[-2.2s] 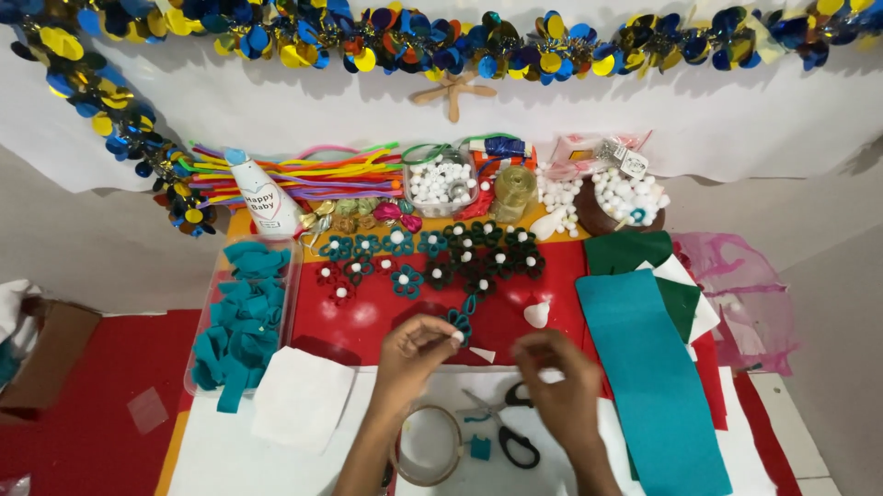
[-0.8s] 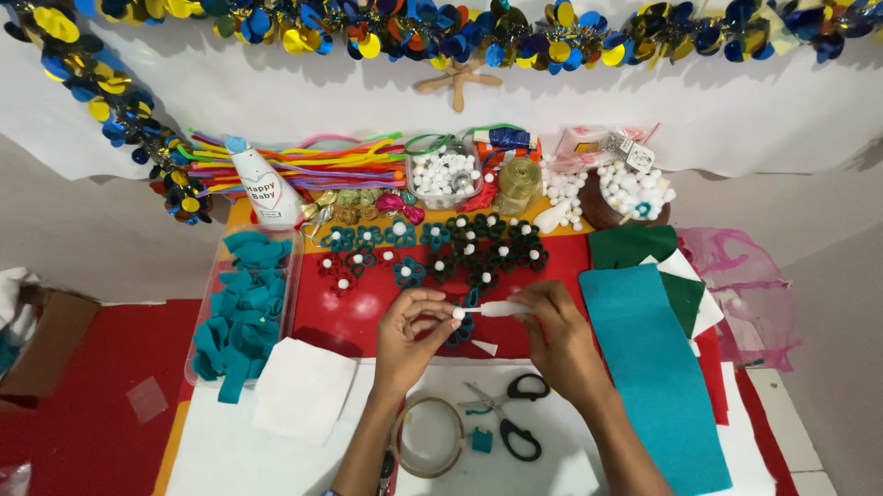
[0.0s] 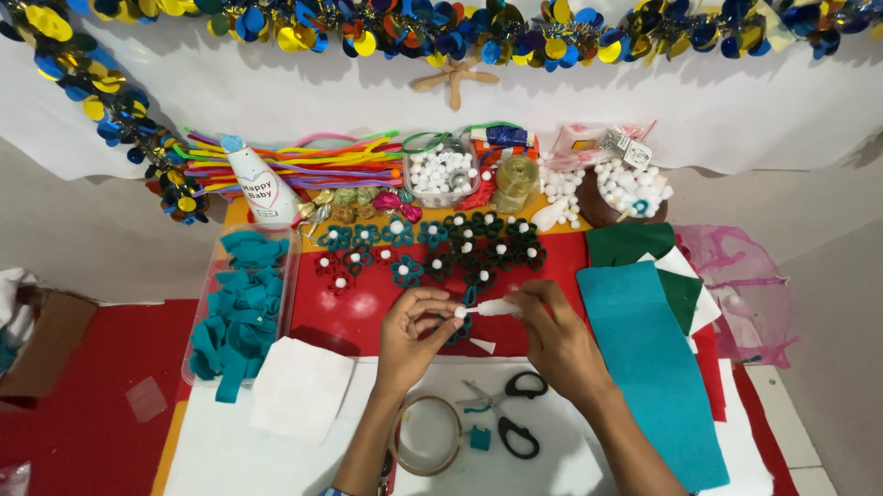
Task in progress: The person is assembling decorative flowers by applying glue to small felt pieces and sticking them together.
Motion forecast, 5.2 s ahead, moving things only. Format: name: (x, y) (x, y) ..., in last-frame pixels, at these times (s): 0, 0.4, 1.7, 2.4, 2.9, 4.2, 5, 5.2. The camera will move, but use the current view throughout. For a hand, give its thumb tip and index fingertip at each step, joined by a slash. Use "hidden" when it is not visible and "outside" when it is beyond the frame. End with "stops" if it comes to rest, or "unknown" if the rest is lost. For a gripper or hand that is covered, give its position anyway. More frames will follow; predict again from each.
small white pom-pom: (459, 313) (453, 314) (453, 319) stops
small white glue bottle: (498, 307) (497, 306) (543, 295) (543, 292) (533, 296) stops
left hand: (461, 321)/(450, 299) (459, 320)/(448, 298) (445, 326)/(456, 318) (435, 327)/(453, 322) (430, 325)/(452, 319) (426, 327)/(446, 322) (438, 347)/(434, 298) (441, 345)/(440, 300)
right hand: (522, 310)/(509, 303) (522, 306)/(507, 299) (550, 305)/(553, 294) (543, 305)/(550, 293) (534, 309)/(544, 299) (531, 311)/(546, 297) (479, 330)/(472, 306) (476, 339)/(468, 306)

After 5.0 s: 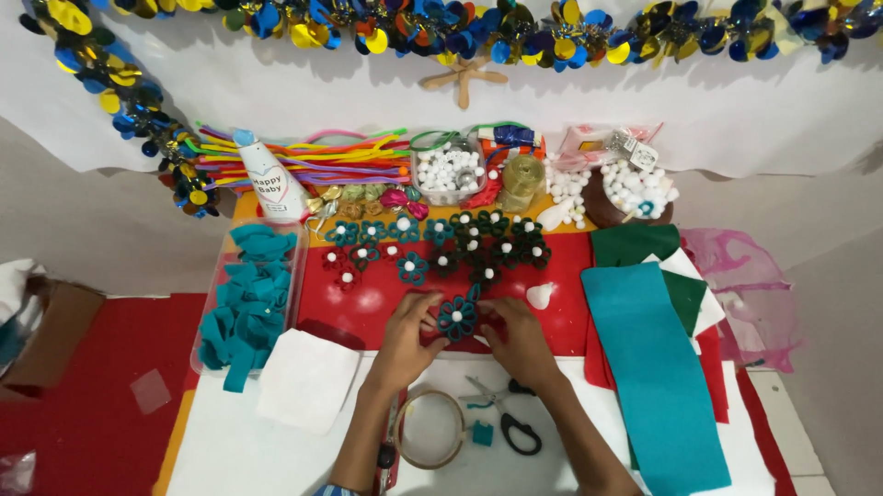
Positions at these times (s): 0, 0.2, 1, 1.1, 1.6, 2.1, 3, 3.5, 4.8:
small white pom-pom: (457, 317) (457, 312) (456, 299) stops
teal felt flower: (457, 318) (458, 317) (457, 316) (457, 316) (457, 316) (451, 321) (440, 293) (448, 288) (448, 288)
small teal felt petal loop: (475, 292) (475, 292) (474, 294) (472, 295) (494, 317) (494, 330) (493, 352) stops
left hand: (443, 343)/(440, 295) (446, 341)/(446, 297) (416, 322)/(417, 299) (416, 322)/(416, 299) (416, 319)/(415, 297) (414, 317)/(414, 295) (403, 308)/(400, 292) (428, 323)/(413, 288) (403, 357)/(377, 315)
right hand: (484, 328)/(477, 304) (481, 336)/(473, 303) (489, 304)/(471, 284) (488, 304)/(467, 284) (501, 322)/(504, 314) (455, 351)/(440, 304) (442, 315)/(430, 284) (485, 295)/(477, 274) (497, 367)/(494, 342)

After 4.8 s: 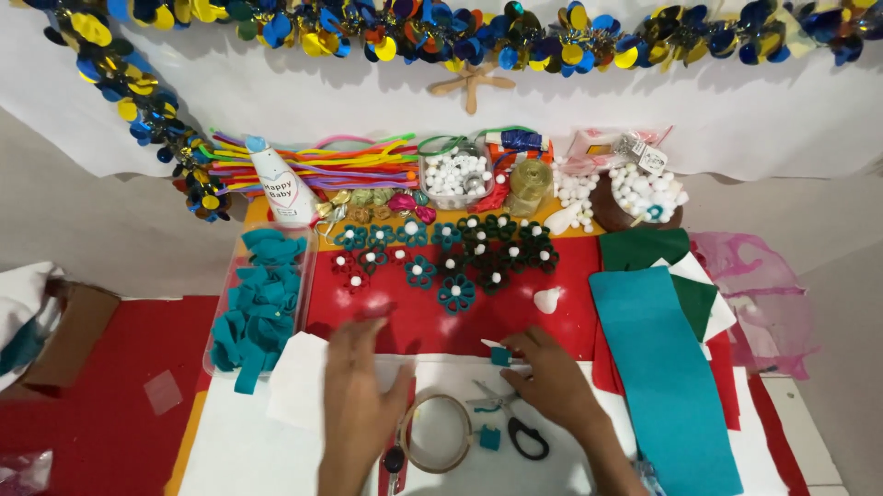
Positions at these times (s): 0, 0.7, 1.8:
left hand: (409, 362)/(384, 320) (303, 357)/(270, 326) (228, 321)/(216, 316)
right hand: (504, 372)/(500, 346) (517, 374)/(515, 352) (547, 372)/(543, 358)

